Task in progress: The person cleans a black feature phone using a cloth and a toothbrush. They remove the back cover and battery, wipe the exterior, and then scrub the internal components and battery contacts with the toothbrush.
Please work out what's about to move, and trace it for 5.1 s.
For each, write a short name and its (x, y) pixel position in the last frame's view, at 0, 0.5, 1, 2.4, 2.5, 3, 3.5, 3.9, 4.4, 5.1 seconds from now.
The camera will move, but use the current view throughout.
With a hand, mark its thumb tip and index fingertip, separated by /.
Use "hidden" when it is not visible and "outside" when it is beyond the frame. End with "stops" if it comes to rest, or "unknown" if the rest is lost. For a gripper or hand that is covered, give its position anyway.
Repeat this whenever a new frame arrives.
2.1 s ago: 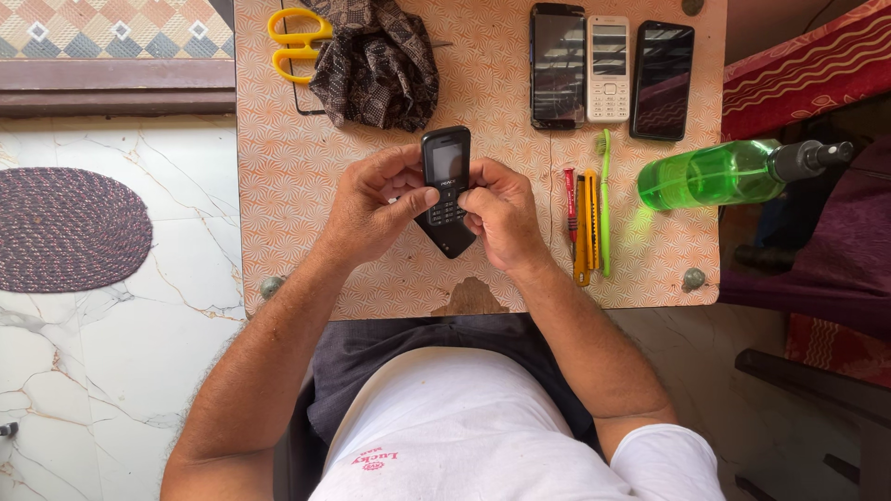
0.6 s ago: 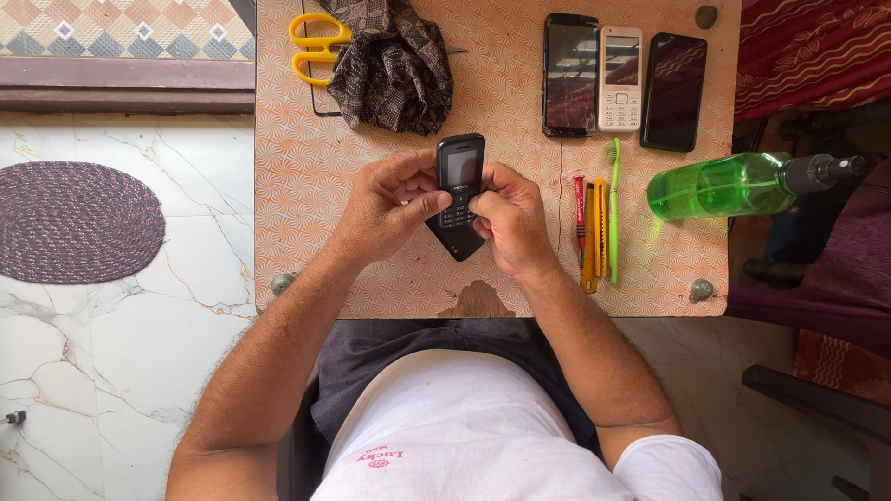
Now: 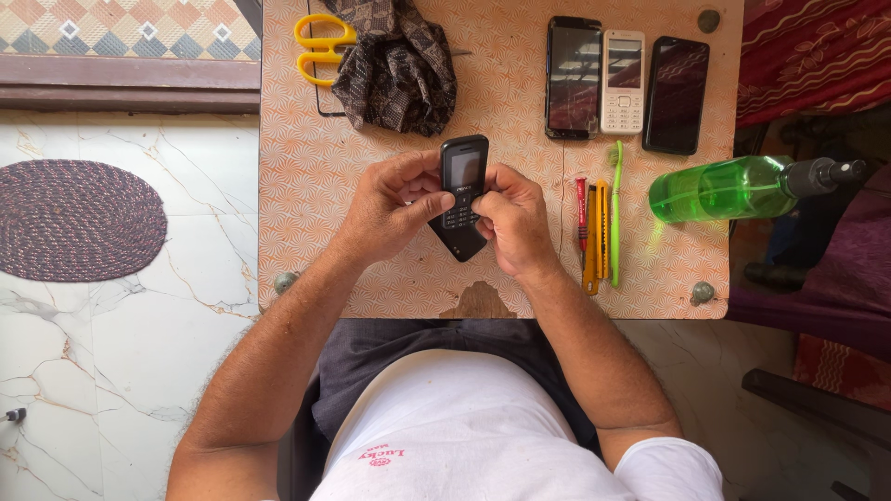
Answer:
black feature phone: (462, 184) (464, 184) (457, 177) (461, 174) (460, 173) (420, 152) (391, 166) (398, 176) (421, 191) (418, 181)
black phone back cover: (462, 242) (462, 242) (462, 242) (462, 242) (462, 242) (462, 242) (449, 219) (449, 217) (432, 216) (432, 216)
black and white phone battery: hidden hidden hidden hidden hidden hidden (389, 180) (395, 190) (415, 204) (435, 227)
left hand: (454, 200)/(458, 158) (452, 201)/(458, 161) (448, 190)/(451, 151) (446, 185)/(448, 145) (445, 186)/(448, 146) (410, 162)/(415, 130) (366, 145)/(434, 149) (376, 153)/(447, 158) (400, 161)/(459, 177) (401, 155)/(452, 161)
right hand: (479, 202)/(470, 195) (480, 203)/(471, 192) (474, 208)/(467, 187) (475, 204)/(469, 183) (476, 205)/(470, 184) (444, 256)/(467, 204) (456, 249)/(464, 224) (464, 238)/(475, 218) (442, 233)/(446, 203) (444, 236)/(466, 230)

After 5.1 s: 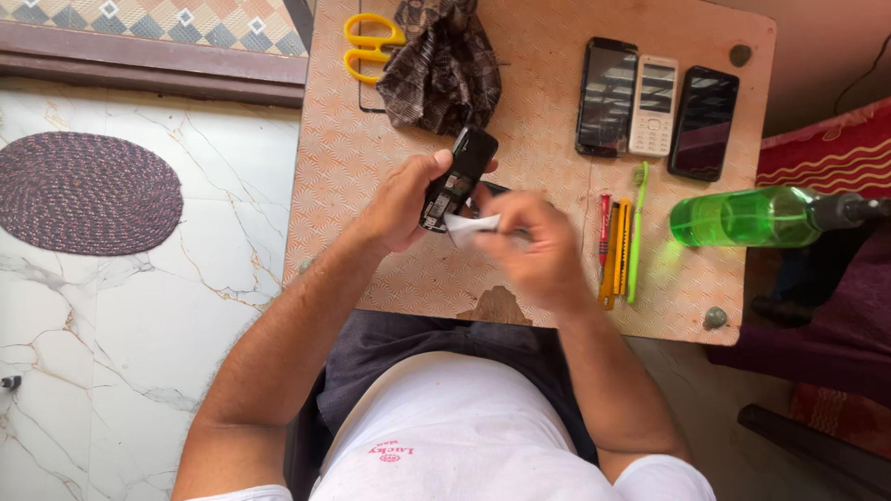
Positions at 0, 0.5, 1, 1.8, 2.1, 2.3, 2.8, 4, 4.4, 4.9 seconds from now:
black feature phone: (457, 181) (456, 185) (453, 183) (461, 203) (475, 223) (487, 226) (455, 204) (462, 209) stops
black phone back cover: (493, 199) (493, 199) (513, 210) (527, 208) (545, 222) (541, 210) (532, 183) stops
black and white phone battery: (472, 227) (545, 217) (531, 209) (536, 206) (538, 198) (539, 193) (542, 181) stops
green toothbrush: (638, 232) (638, 232) (638, 232) (638, 232) (638, 232) (638, 232) (638, 232) (643, 232) (666, 277) (639, 253)
left hand: (444, 153)/(491, 165) (440, 150)/(500, 177) (437, 149)/(495, 170) (432, 145)/(508, 191) (456, 161)/(520, 218) (469, 171)/(525, 219) (466, 186)/(460, 160) (458, 185)/(454, 165) (528, 191)/(543, 157) (634, 212)/(671, 173)
right hand: (479, 237)/(502, 233) (558, 208)/(558, 198) (525, 218)/(533, 181) (520, 211)/(537, 186) (511, 215)/(517, 183) (516, 209)/(522, 182) (511, 203)/(530, 176) (633, 258)/(642, 242) (634, 279)/(633, 269) (623, 257)/(648, 243)

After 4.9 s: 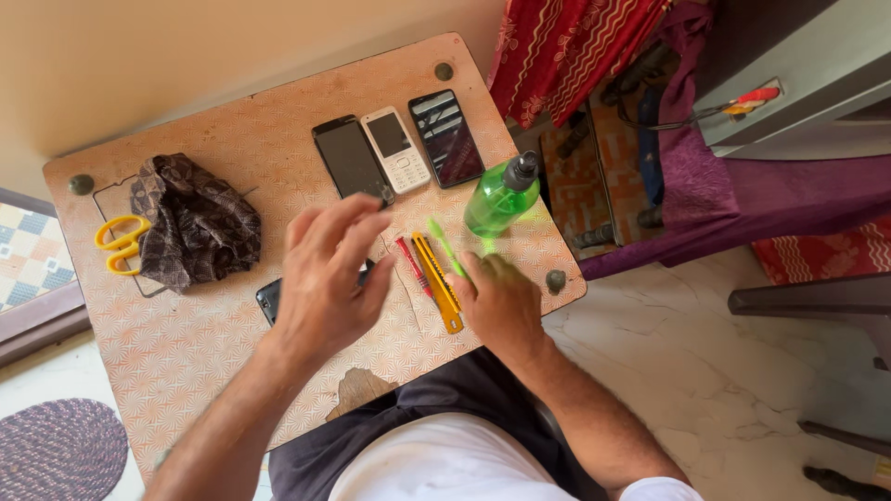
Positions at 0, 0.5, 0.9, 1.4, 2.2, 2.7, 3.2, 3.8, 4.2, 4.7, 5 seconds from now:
black phone back cover: (345, 264) (345, 264) (345, 264) (345, 264) (345, 264) (349, 287) (340, 302) stops
black and white phone battery: (350, 256) (350, 256) (350, 256) (350, 256) (350, 256) (356, 283) (356, 288) (342, 302) stops
green toothbrush: (458, 267) (437, 283) (437, 283) (437, 283) (437, 283) (437, 283) (437, 283) (437, 283) (458, 263) (433, 257) (451, 244)
green spray bottle: (503, 196) (491, 194) (355, 172) (312, 177) (256, 228) stops
brown patterned cloth: (196, 223) (196, 223) (196, 223) (171, 186) (142, 222) stops
left hand: (392, 258)/(385, 220) (269, 314)/(248, 283) (263, 304)/(242, 274) (187, 201)/(192, 192) (226, 276)/(158, 229) (306, 377)/(257, 294) (324, 386)/(274, 292) (333, 391)/(294, 294) (336, 373)/(303, 297) (329, 365)/(293, 292) (315, 352)/(284, 298)
right hand: (455, 275)/(466, 251) (450, 202)/(524, 149) (348, 205)/(345, 135) (321, 201)/(309, 136) (342, 270)/(345, 229) (349, 311)/(359, 286) (354, 303)/(365, 286) (403, 278)/(397, 255) (459, 267)/(458, 238) (440, 265)/(443, 246) (454, 249)/(454, 228)

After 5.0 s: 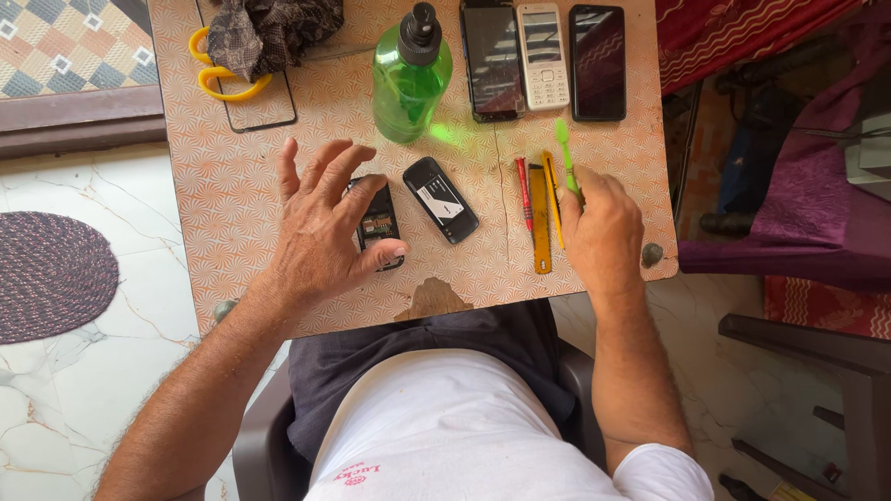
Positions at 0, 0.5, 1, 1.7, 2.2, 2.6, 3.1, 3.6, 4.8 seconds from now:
black feature phone: (377, 223) (377, 223) (377, 223) (377, 223) (377, 223) (377, 248) (324, 255) (349, 254) (364, 235)
green toothbrush: (572, 184) (505, 182) (444, 136) (441, 163) (478, 245) (485, 245) (454, 277) (422, 279) (435, 252)
left hand: (412, 248)/(381, 181) (369, 84)/(352, 33) (404, 3)/(434, 20) (401, 26)/(423, 27) (355, 234)/(399, 221) (369, 231)/(362, 226) (374, 248)/(366, 227) (389, 255)/(382, 229) (407, 239)/(384, 214)
right hand: (566, 190)/(574, 168) (507, 201)/(501, 165) (443, 170)/(442, 120) (437, 181)/(432, 137) (492, 243)/(470, 216) (501, 248)/(479, 220) (464, 290)/(455, 261) (436, 290)/(416, 269) (449, 264)/(428, 242)

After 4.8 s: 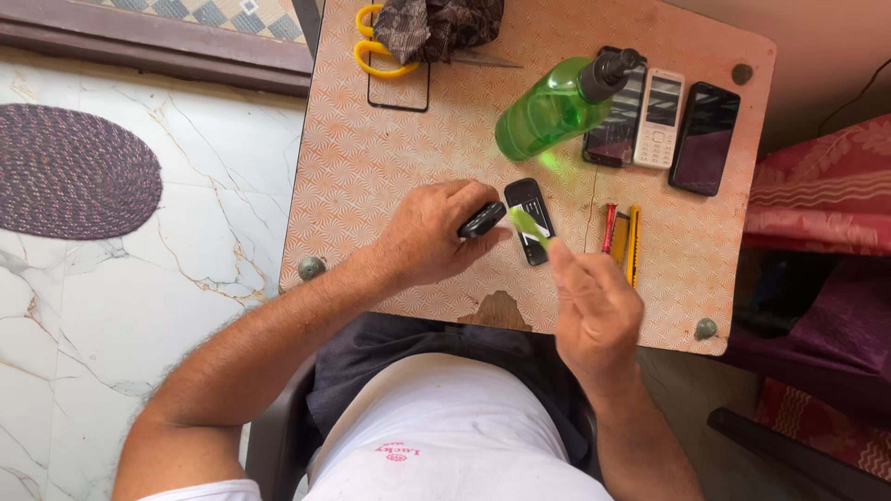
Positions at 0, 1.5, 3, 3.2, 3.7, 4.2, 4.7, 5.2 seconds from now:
black feature phone: (482, 220) (488, 232) hidden (477, 251) (456, 228) (457, 224) (454, 228) (454, 231)
green toothbrush: (555, 253) (667, 262) (740, 442) (562, 290) (539, 276) (531, 267) (526, 270) (549, 264)
left hand: (506, 236)/(493, 207) (501, 238)/(491, 223) (479, 314)/(472, 288) (511, 270)/(512, 242) (498, 251)/(500, 232) (486, 243)/(492, 214) (484, 242)/(491, 214) (497, 241)/(493, 218)
right hand: (549, 269)/(549, 243) (656, 264)/(668, 243) (625, 323)/(622, 308) (567, 306)/(563, 285) (536, 293)/(532, 267) (531, 283)/(519, 259) (530, 284)/(518, 260) (544, 278)/(535, 254)

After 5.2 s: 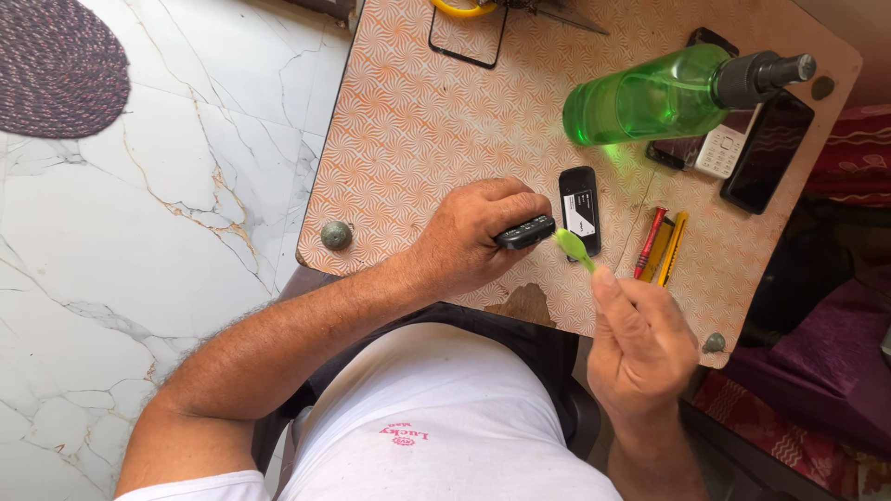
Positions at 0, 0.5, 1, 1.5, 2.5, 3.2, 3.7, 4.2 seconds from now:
green toothbrush: (603, 281) (577, 279) (593, 292) (582, 284) (579, 276) (588, 282) (584, 283) (560, 267)
right hand: (589, 292)/(595, 270) (570, 295)/(570, 274) (580, 303)/(588, 284) (568, 295)/(575, 276) (572, 288)/(579, 268) (575, 287)/(579, 271) (570, 295)/(581, 276) (547, 277)/(561, 256)

